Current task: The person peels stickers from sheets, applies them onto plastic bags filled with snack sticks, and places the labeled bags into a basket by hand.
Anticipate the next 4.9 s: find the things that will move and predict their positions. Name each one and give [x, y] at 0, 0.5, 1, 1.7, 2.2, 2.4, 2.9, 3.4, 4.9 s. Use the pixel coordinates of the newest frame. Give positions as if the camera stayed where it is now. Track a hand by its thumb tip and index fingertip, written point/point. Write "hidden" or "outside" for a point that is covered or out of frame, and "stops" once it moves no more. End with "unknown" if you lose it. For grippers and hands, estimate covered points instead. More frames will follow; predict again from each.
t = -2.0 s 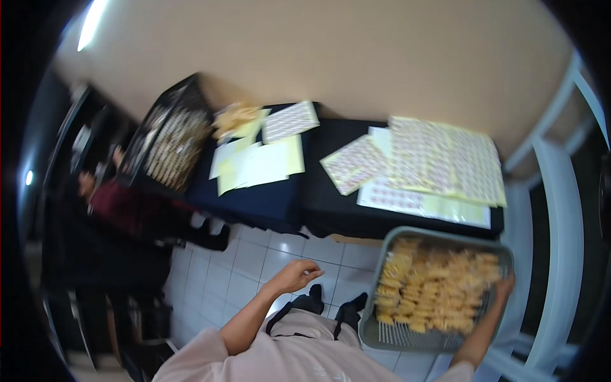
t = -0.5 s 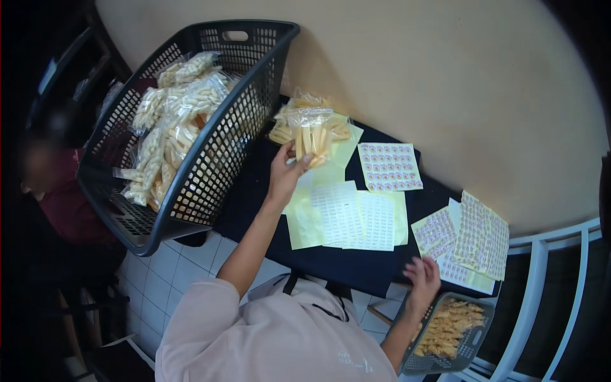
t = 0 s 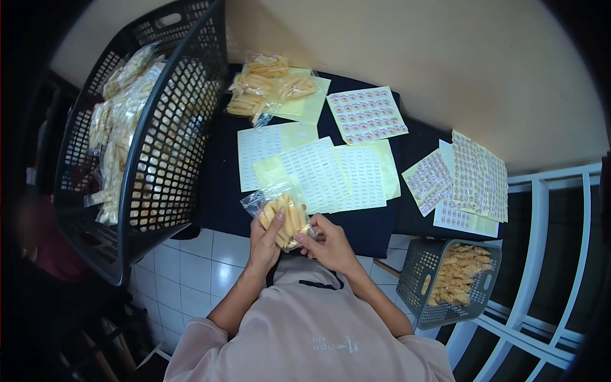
clear bag of snack sticks: [282, 218] [267, 184] [281, 209] [280, 203] [278, 204] [279, 205] [283, 197] [293, 196] [256, 215]
round logo sticker: hidden hidden hidden hidden hidden [394, 135] [399, 136] [298, 201] [257, 217]
left hand: [283, 214]/[287, 200] [253, 168]/[266, 162] [275, 189]/[280, 188] [275, 184]/[279, 181] [273, 187]/[277, 184] [274, 186]/[278, 184] [263, 180]/[274, 172] [279, 176]/[291, 166] [249, 197]/[254, 194]
right hand: [298, 234]/[305, 233] [370, 191]/[367, 193] [403, 129]/[402, 120] [403, 142]/[401, 133] [401, 138]/[398, 133] [403, 138]/[394, 134] [401, 139]/[400, 126] [313, 215]/[306, 202] [302, 187]/[304, 184]

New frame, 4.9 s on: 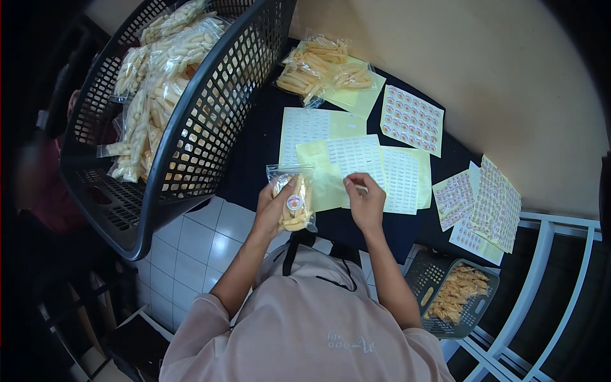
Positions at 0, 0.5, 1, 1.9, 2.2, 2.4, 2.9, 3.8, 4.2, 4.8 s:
clear bag of snack sticks: [294, 200] [319, 191] [321, 176] [320, 176] [338, 187] [344, 190] [347, 184] [351, 205] [384, 219] [456, 303]
yellow sheet of small white labels: [342, 170] [361, 163] [361, 161] [346, 160] stops
round logo sticker: [295, 202] [315, 189] [312, 175] [321, 189] [330, 191] [337, 192] [353, 197] [351, 215] [382, 227] hidden
left hand: [292, 179]/[295, 178] [322, 170]/[327, 170] [320, 156]/[331, 155] [306, 158]/[316, 154] [323, 166]/[342, 157] [333, 171]/[350, 163] [318, 156]/[341, 151] [336, 160]/[357, 177] [378, 180]/[387, 191] [458, 296]/[454, 296]
right hand: [347, 181]/[349, 178] [341, 172]/[350, 167] [343, 166]/[351, 159] [344, 169]/[344, 168] [339, 177]/[342, 173] [343, 178]/[348, 175] [370, 170]/[377, 168] [351, 210]/[356, 197] [377, 227]/[387, 211] [462, 303]/[468, 294]

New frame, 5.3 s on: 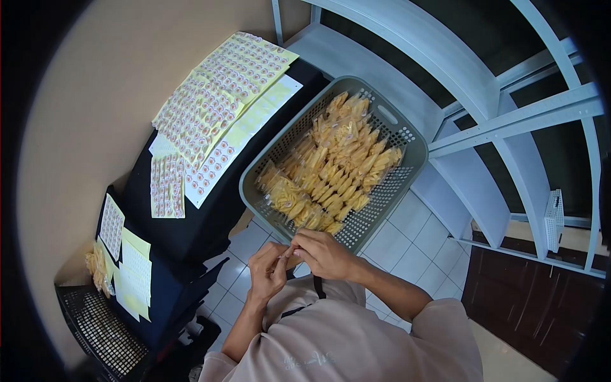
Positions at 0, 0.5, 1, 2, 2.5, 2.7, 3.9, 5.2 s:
clear bag of snack sticks: [291, 259] [305, 244] [298, 242] [351, 105] [344, 111] [336, 114] hidden hidden
clear bag of snack sticks: hidden hidden hidden hidden hidden hidden [107, 303] [146, 326]
left hand: [287, 252]/[289, 250] [298, 237]/[298, 236] [278, 229]/[288, 233] [242, 267]/[235, 256] [175, 262]/[170, 252] [165, 272]/[163, 262] [94, 322]/[94, 320] [126, 325]/[130, 324]
right hand: [295, 254]/[297, 250] [311, 234]/[310, 231] [304, 219]/[303, 213] [331, 109]/[326, 109] [323, 106]/[319, 96] [312, 107]/[313, 96] [96, 304]/[89, 297] [129, 326]/[130, 325]

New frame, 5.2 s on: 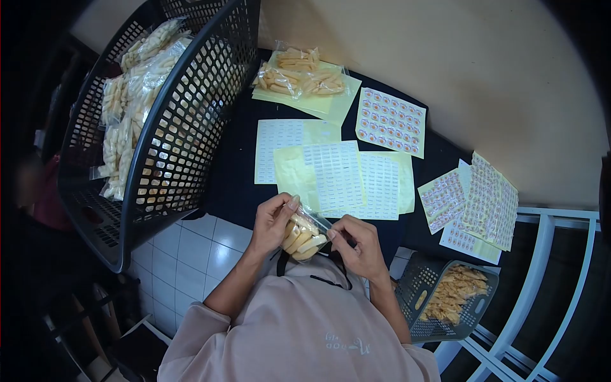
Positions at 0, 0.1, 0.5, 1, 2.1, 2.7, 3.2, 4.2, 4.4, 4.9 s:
clear bag of snack sticks: [305, 235] [305, 234] [298, 233] [273, 231] [287, 229] [288, 235] [309, 215] [339, 212] [339, 212] [337, 206]
yellow sheet of small white labels: [321, 177] [321, 177] [321, 177] [317, 180] [334, 201] [332, 228] [330, 258] stops
small white label: hidden hidden hidden hidden [339, 208] [338, 231] [344, 224] [335, 212] [330, 211] [358, 213]
left hand: [297, 205]/[300, 210] [300, 202]/[301, 212] [290, 201]/[296, 208] [268, 187]/[281, 196] [323, 204]/[331, 195] [324, 200]/[322, 186] [297, 175]/[307, 192] [326, 197]/[338, 184] [324, 196]/[337, 184] [312, 184]/[331, 181]
right hand: [331, 234]/[334, 237] [333, 230]/[336, 233] [328, 224]/[334, 228] [338, 181]/[366, 164] [339, 214]/[344, 204] [340, 232]/[343, 230] [343, 226]/[348, 223] [339, 213]/[341, 210] [334, 215]/[339, 213] [357, 216]/[365, 215]

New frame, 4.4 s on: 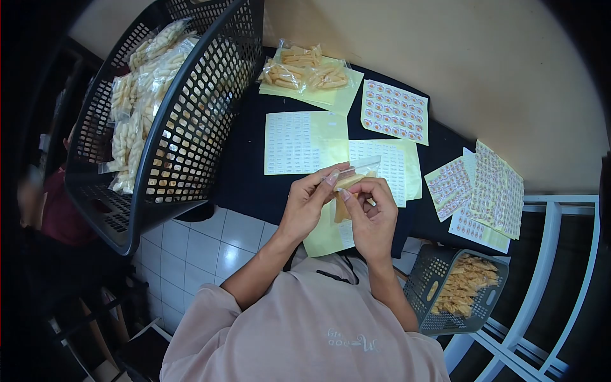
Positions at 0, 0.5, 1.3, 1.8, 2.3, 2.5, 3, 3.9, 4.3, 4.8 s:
clear bag of snack sticks: [349, 191] [347, 185] [333, 183] [344, 210] [345, 212] [348, 214] [355, 215] [357, 198] [363, 191] [364, 185]
small white label: [341, 190] [368, 189] [350, 182] [397, 170] [402, 178] [405, 183] [410, 199] [413, 193] [363, 194] [353, 186]
left hand: [334, 176]/[346, 165] [322, 163]/[340, 161] [314, 154]/[335, 162] [345, 201]/[344, 180] [344, 205]/[347, 186] [346, 202]/[348, 183] [357, 209]/[359, 188] [360, 196]/[361, 182] [364, 194]/[366, 179] [360, 189]/[364, 174]
right hand: [344, 193]/[350, 191] [368, 192]/[374, 191] [341, 212]/[357, 184] [365, 202]/[403, 171] [377, 201]/[407, 179] [379, 202]/[406, 180] [384, 207]/[416, 198] [412, 202]/[425, 198] [366, 202]/[375, 199] [362, 191]/[373, 192]

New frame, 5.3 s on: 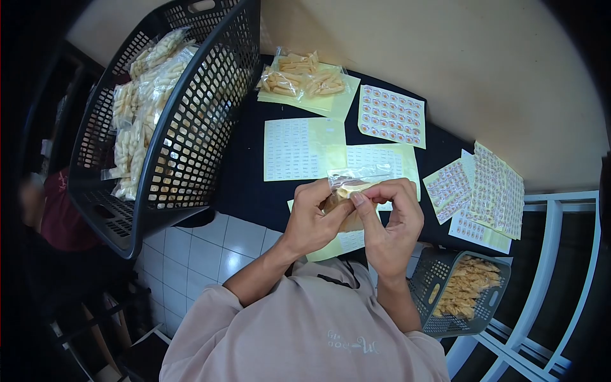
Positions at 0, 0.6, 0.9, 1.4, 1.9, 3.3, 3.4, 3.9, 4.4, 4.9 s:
clear bag of snack sticks: [353, 199] [343, 215] [338, 222] [324, 235] [291, 211] [308, 204] [312, 201] [325, 190] [330, 191] [331, 188]
round logo sticker: hidden hidden hidden hidden [415, 138] [417, 141] [419, 143] [352, 202] [335, 204] [333, 203]
left hand: [354, 200]/[357, 186] [341, 202]/[347, 185] [332, 205]/[336, 202] [320, 210]/[324, 209] [272, 183]/[282, 185] [278, 179]/[296, 179] [282, 174]/[299, 173] [316, 167]/[321, 164] [323, 168]/[328, 166] [316, 167]/[322, 163]
right hand: [357, 197]/[368, 199] [360, 197]/[373, 182] [348, 211]/[361, 198] [348, 219]/[352, 207] [419, 142]/[417, 132] [421, 142]/[423, 142] [420, 141]/[423, 145] [363, 200]/[365, 195] [343, 203]/[349, 198] [336, 196]/[345, 179]

